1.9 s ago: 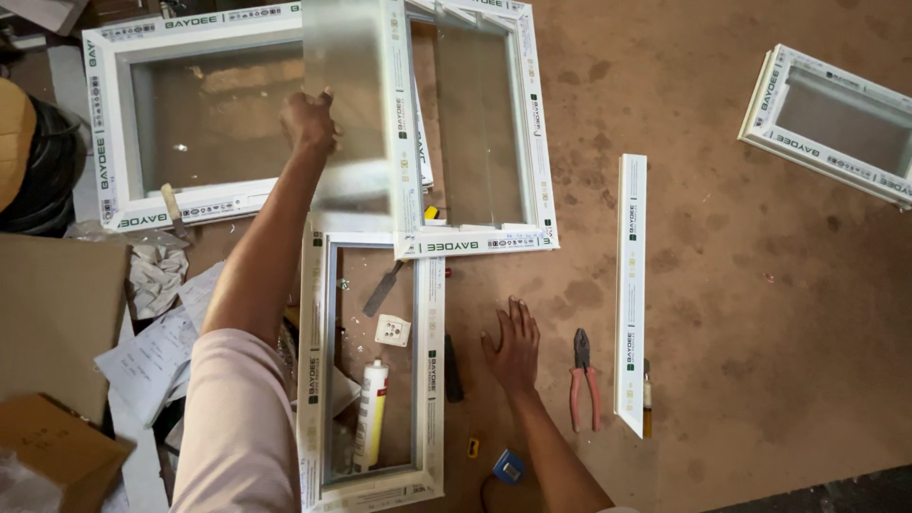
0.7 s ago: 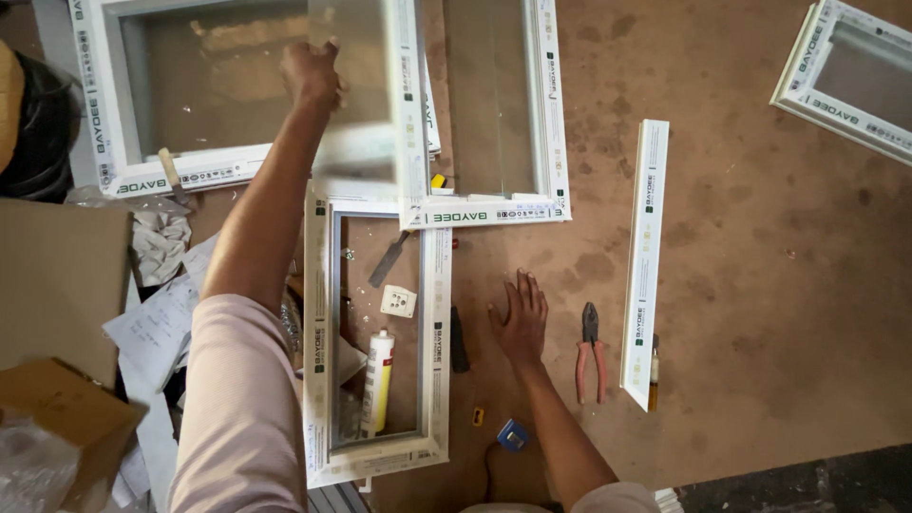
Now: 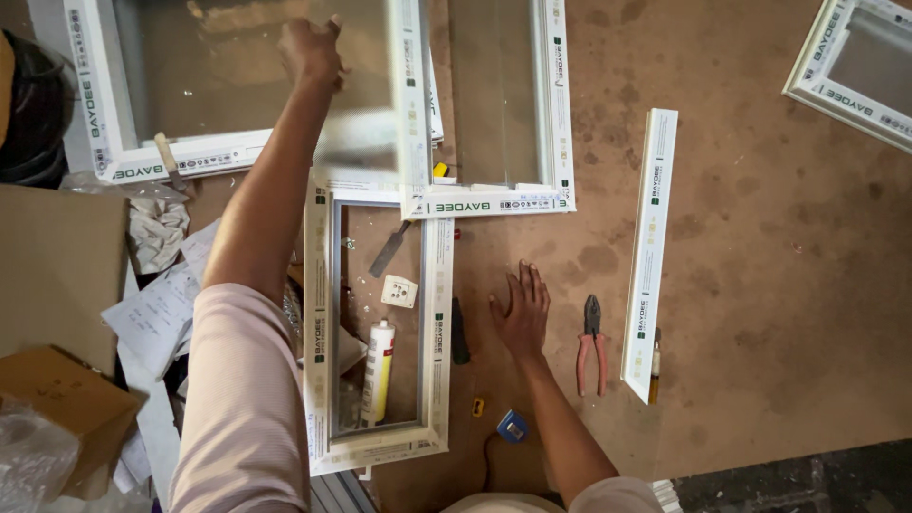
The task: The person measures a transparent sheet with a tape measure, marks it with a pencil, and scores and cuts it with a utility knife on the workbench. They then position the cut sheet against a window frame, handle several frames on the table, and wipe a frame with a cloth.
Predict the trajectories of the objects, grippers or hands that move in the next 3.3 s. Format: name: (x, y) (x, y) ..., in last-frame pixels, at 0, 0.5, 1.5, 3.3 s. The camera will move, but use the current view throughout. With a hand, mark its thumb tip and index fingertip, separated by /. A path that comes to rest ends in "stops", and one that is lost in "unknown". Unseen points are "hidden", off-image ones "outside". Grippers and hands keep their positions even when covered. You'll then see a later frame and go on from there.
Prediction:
long transparent sheet: (368, 78) (367, 79) (411, 92) (285, 53)
left hand: (341, 7)/(332, 45) (340, 8)/(338, 48) (374, 14)/(366, 42) (268, 80)/(248, 55)

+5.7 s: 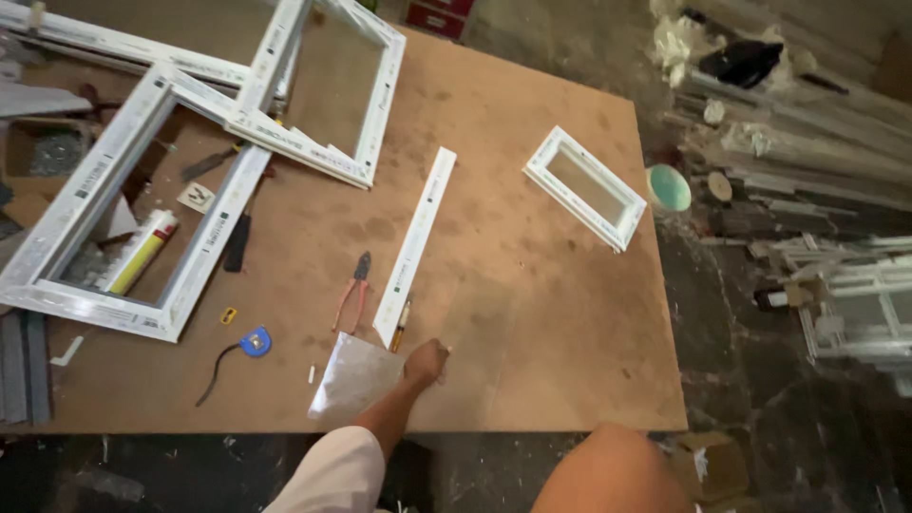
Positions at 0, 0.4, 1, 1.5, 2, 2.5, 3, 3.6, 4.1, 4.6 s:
long transparent sheet: (475, 349) (472, 354) (466, 367) (481, 374) (477, 341) (478, 331) (477, 330) (453, 366) (390, 362) (144, 213)
left hand: (457, 343)/(448, 354) (463, 346)/(434, 332) (439, 353)/(443, 354) (465, 364)/(472, 360) (426, 363)/(416, 352) outside (373, 472)/(350, 467) (443, 436)/(443, 438) (351, 452)/(340, 441) (96, 329)/(87, 328)
right hand: (368, 512)/outside (378, 473)/(388, 491) (480, 436)/(465, 441) (506, 440)/(498, 430) (511, 410)/(508, 407) (533, 386)/(529, 386) (494, 425)/(498, 393) (486, 436)/(491, 416) (416, 367)/(408, 363) (157, 231)/(150, 227)

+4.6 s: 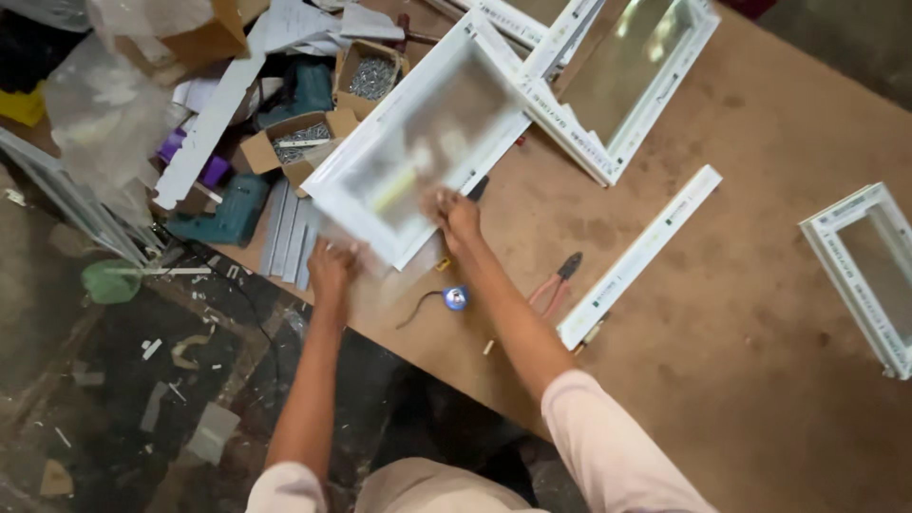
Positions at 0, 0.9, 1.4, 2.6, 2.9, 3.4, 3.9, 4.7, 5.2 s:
long transparent sheet: (420, 154) (384, 162) (388, 161) (383, 156) (383, 153) (382, 158) (382, 175) (682, 438) (716, 419)
left hand: (359, 242)/(353, 238) (339, 213)/(335, 224) (348, 299)/(345, 299) (338, 318)/(340, 320) (336, 319)/(338, 320) (338, 318)/(338, 322) (297, 324)/(306, 321) (489, 399)/(486, 395) (509, 490)/(502, 483)
right hand: (432, 180)/(425, 173) (418, 127)/(415, 119) (421, 127)/(421, 120) (420, 132)/(419, 124) (421, 130)/(420, 124) (418, 130)/(418, 122) (421, 175)/(418, 179) (678, 464)/(681, 472) (729, 424)/(723, 417)

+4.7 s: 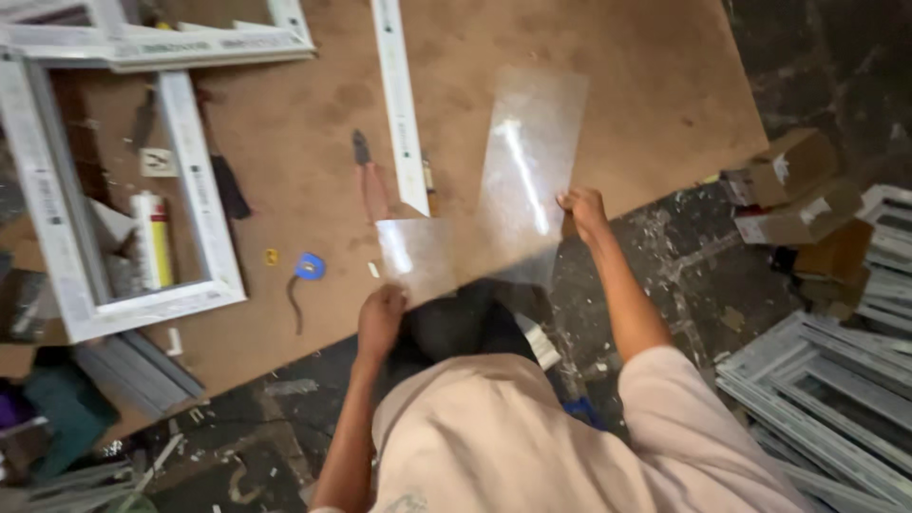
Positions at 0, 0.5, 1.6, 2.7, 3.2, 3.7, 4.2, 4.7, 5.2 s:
long transparent sheet: (530, 174) (544, 133) (530, 116) stops
small square transparent sheet: (416, 258) (416, 258) (415, 251) (394, 235) stops
blue tape measure: (309, 266) (309, 266) (309, 266) (309, 266) (299, 281) (321, 294) (324, 291) (473, 339) (467, 348)
left hand: (400, 295)/(399, 294) (477, 328)/(470, 328) (432, 225)/(387, 214) (343, 268)/(316, 255) (319, 273)/(288, 263) (337, 283)/(308, 275) (338, 284)/(302, 278) (442, 312)/(446, 313) (456, 346)/(461, 333)
right hand: (553, 190)/(558, 193) (560, 124)/(554, 124) (580, 222)/(575, 217) (484, 256)/(481, 253) (328, 271)/(320, 266) (325, 285)/(325, 281) (303, 281)/(301, 272) (299, 263)/(314, 264) (347, 211)/(332, 240)

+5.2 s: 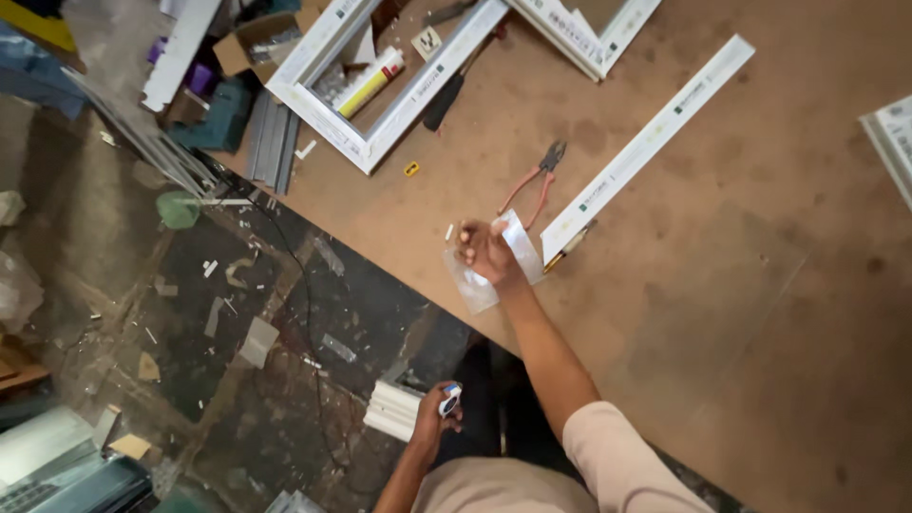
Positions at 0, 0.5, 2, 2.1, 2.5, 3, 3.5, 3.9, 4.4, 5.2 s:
blue tape measure: (449, 400) (425, 383) (526, 400) (533, 395) (566, 367) (580, 376) (578, 379) stops
short white pencil: (449, 232) (452, 237) (655, 501) (663, 490) (687, 458) (692, 458) (682, 479) (641, 427) stops
left hand: (444, 388)/(458, 386) (421, 371)/(434, 369) (548, 411)/(551, 397) (557, 403)/(554, 393) (593, 371)/(593, 361) (611, 380)/(614, 369) (611, 384)/(613, 372) stops
right hand: (495, 218)/(462, 222) (441, 237)/(463, 245) (642, 478)/(652, 475) (653, 468)/(663, 467) (673, 429)/(687, 435) (677, 431)/(695, 436) (675, 465)/(678, 459) (636, 426)/(644, 421) stops

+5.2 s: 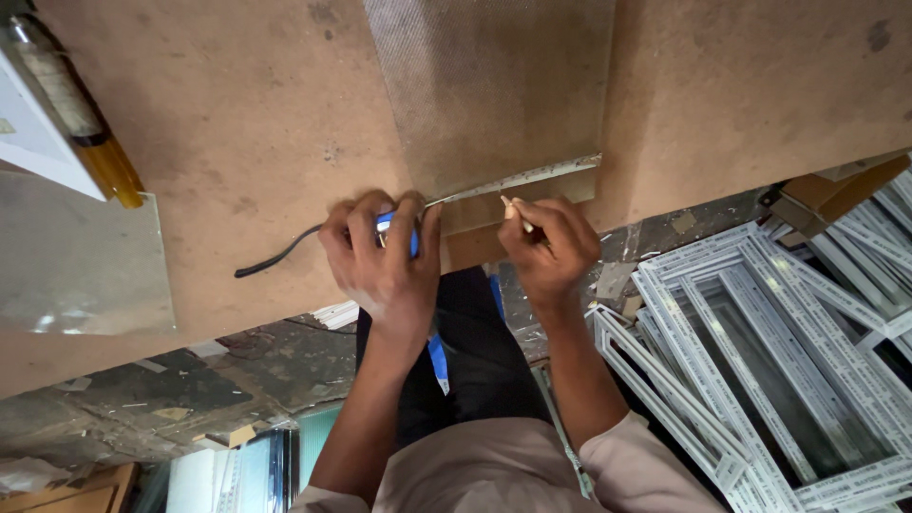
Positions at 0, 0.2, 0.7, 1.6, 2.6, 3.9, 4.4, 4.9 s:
blue tape measure: (396, 232) (397, 232) (393, 230) outside outside outside outside outside
short white pencil: (516, 212) (513, 207) (557, 220) outside outside outside outside outside
left hand: (434, 205)/(416, 198) (434, 206)/(414, 198) (432, 205)/(414, 197) outside outside outside outside outside
right hand: (511, 205)/(517, 202) (509, 202)/(515, 199) (559, 218)/(560, 213) outside outside outside outside outside

